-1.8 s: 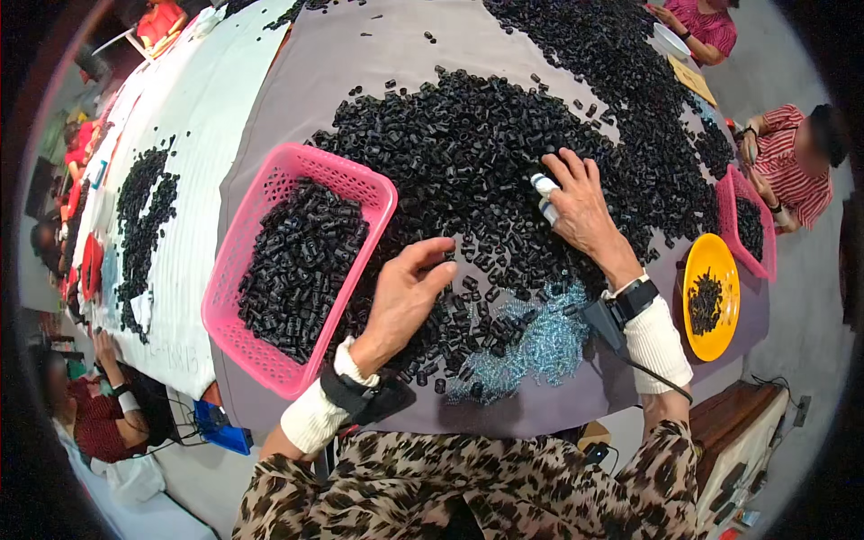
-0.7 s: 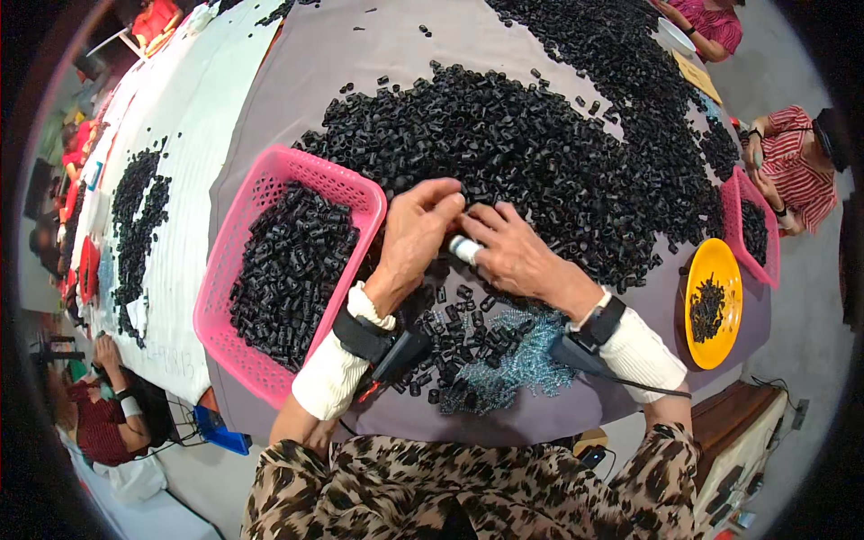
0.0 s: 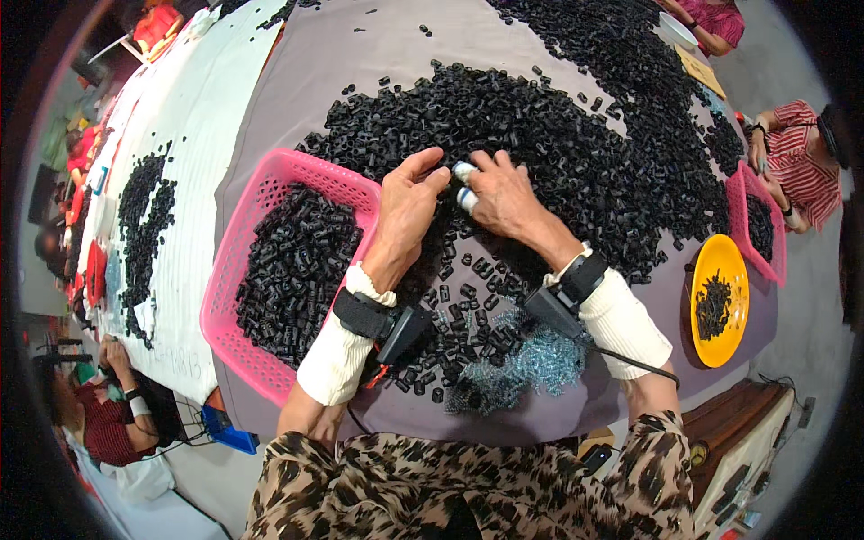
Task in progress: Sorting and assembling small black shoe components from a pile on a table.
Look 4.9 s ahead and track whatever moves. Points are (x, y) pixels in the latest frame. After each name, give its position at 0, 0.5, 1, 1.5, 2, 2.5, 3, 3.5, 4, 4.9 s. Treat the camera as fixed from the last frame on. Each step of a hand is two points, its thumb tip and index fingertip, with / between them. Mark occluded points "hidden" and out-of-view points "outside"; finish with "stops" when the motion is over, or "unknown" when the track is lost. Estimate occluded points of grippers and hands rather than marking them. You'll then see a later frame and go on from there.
small black plastic cord-lock barrel: hidden hidden hidden hidden hidden hidden hidden (472, 232) (457, 265) (482, 289)
left hand: (446, 171)/(438, 151) (435, 199)/(429, 173) (434, 282)/(436, 258) (446, 262)/(448, 237) (471, 273)/(477, 251) (443, 260)/(445, 242) (451, 264)/(456, 249) (471, 248)/(474, 222) (461, 273)/(471, 261) (486, 301)/(493, 296)
right hand: (468, 201)/(466, 180) (480, 240)/(469, 221) (470, 311)/(452, 290) (509, 210)/(497, 191) (521, 285)/(501, 274) (540, 246)/(530, 234) (497, 251)/(490, 242) (478, 231)/(477, 218) (526, 315)/(514, 304) (529, 303)/(527, 296)

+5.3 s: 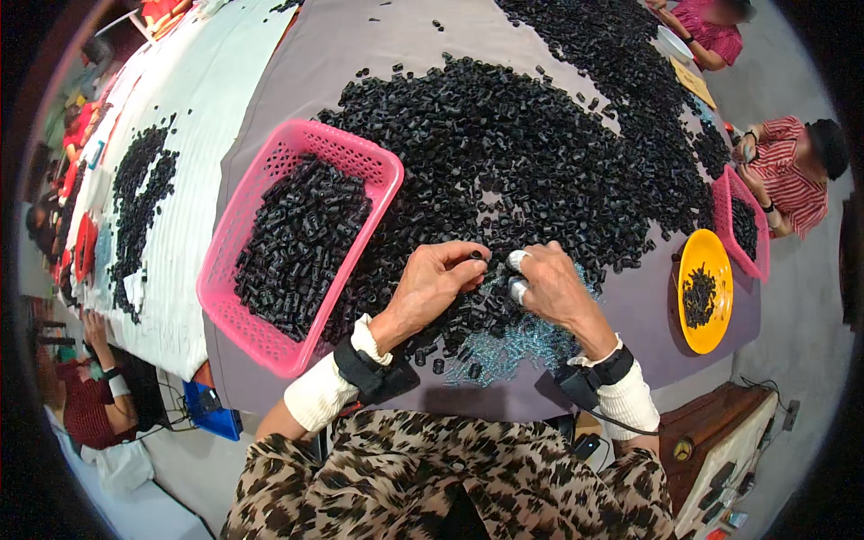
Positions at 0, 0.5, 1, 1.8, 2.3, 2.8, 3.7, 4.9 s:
small black plastic cord-lock barrel: (477, 256) (502, 275) (473, 253) (479, 250) (486, 263) hidden hidden (474, 234)
small black plastic plunger: hidden hidden hidden hidden (499, 258) hidden hidden (488, 218)
left hand: (480, 262)/(486, 257) (501, 288)/(506, 282) (479, 262)/(483, 258) (481, 263)/(487, 249) (486, 271)/(493, 253) (474, 243)/(478, 223) (472, 238)/(478, 215) (474, 245)/(480, 224)
right hand: (519, 282)/(516, 269) (537, 279)/(534, 268) (532, 285)/(524, 274) (520, 284)/(523, 279) (503, 264)/(506, 249) (487, 226)/(485, 206) (484, 222)/(476, 200) (483, 221)/(476, 211)

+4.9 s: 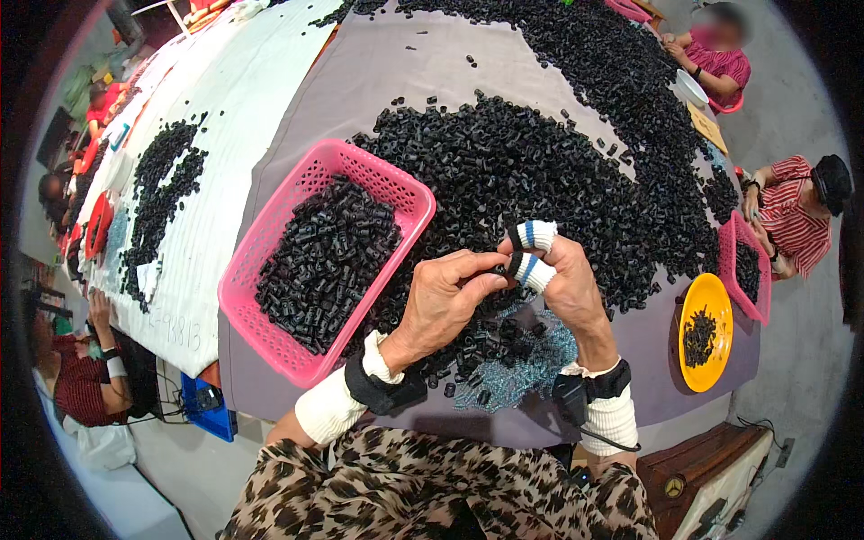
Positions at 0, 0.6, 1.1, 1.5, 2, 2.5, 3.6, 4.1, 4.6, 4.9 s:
small black plastic cord-lock barrel: (499, 270) (463, 264) (448, 279) (460, 282) (463, 272) (456, 264) (420, 265) (411, 260) (447, 275) (451, 273)
small black plastic plunger: (513, 256) hidden hidden hidden hidden (475, 274) (442, 276) (434, 278) (462, 269) (459, 272)
left hand: (498, 280)/(505, 261) (463, 273)/(469, 257) (451, 287)/(457, 271) (460, 291)/(466, 278) (465, 281)/(471, 270) (457, 272)/(466, 260) (427, 271)/(437, 262) (416, 265)/(427, 254) (448, 285)/(453, 258) (448, 286)/(451, 261)
right hand: (508, 259)/(502, 249) (461, 316)/(469, 288) (466, 369)/(451, 345) (514, 277)/(509, 269) (509, 280)/(500, 266) (485, 284)/(485, 267) (447, 287)/(451, 270) (451, 291)/(447, 271) (469, 285)/(465, 255) (465, 287)/(466, 268)

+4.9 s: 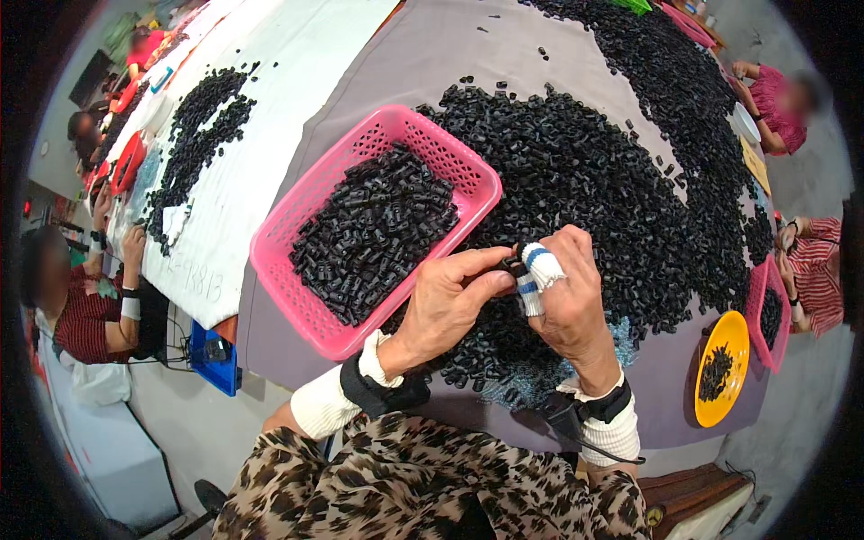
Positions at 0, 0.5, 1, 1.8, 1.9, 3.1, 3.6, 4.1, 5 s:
right hand: (521, 281)/(529, 262) (522, 284)/(522, 256) (527, 282)/(529, 256) (526, 290)/(531, 270) (527, 289)/(532, 269) (535, 276)/(542, 257) (534, 294)/(543, 277) (539, 280)/(543, 257) (537, 293)/(542, 276)

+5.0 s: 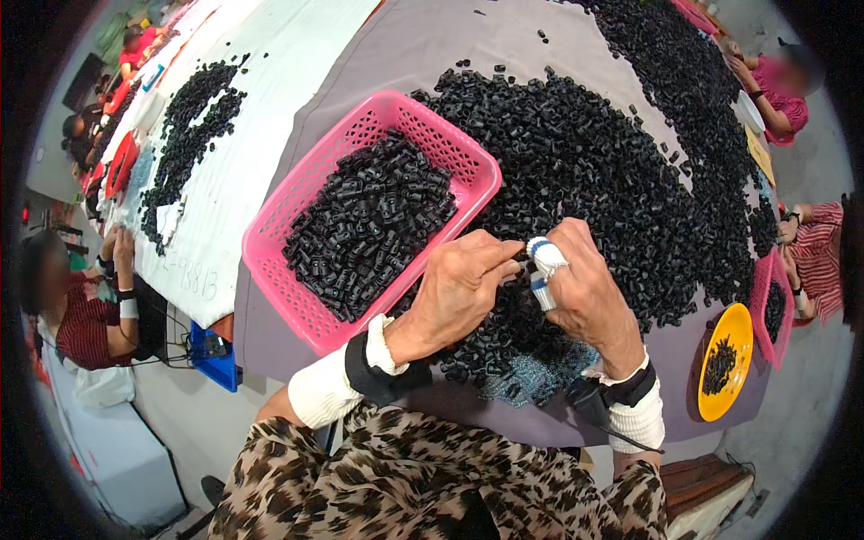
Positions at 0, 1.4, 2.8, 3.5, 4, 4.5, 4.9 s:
small black plastic cord-lock barrel: (521, 256) (527, 245) (515, 262) (458, 222) hidden hidden hidden
small black plastic plunger: (529, 262) (533, 252) (519, 263) (463, 227) hidden hidden hidden
left hand: (511, 265)/(519, 244) (520, 254)/(525, 244) (506, 244)/(525, 254) (448, 223)/(476, 230) (443, 224)/(470, 238) (483, 254)/(498, 260) (509, 269)/(515, 268)
right hand: (539, 287)/(545, 270) (532, 274)/(542, 257) (511, 269)/(529, 256) (559, 251)/(567, 222) (570, 281)/(566, 272) (518, 289)/(516, 282) (533, 287)/(536, 275)

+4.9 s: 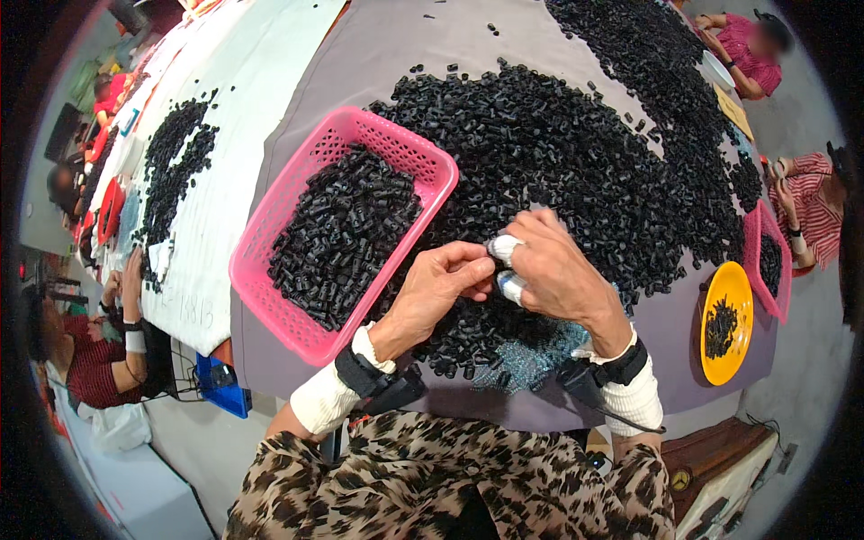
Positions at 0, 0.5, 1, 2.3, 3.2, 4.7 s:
small black plastic cord-lock barrel: (491, 258) (472, 257) (482, 260) hidden hidden (488, 260)
small black plastic plunger: hidden hidden hidden (553, 272) (539, 263) (508, 253)
small bluish metal spring: hidden hidden hidden (539, 277) (532, 270) (499, 253)
left hand: (481, 258)/(488, 257) (458, 253)/(469, 248) (469, 257)/(479, 253) (530, 275)/(531, 273) (525, 267)/(529, 270) (480, 259)/(494, 244)
right hand: (508, 273)/(508, 260) (556, 286)/(547, 279) (551, 282)/(547, 269) (558, 277)/(560, 263) (546, 272)/(546, 273) (516, 262)/(515, 246)

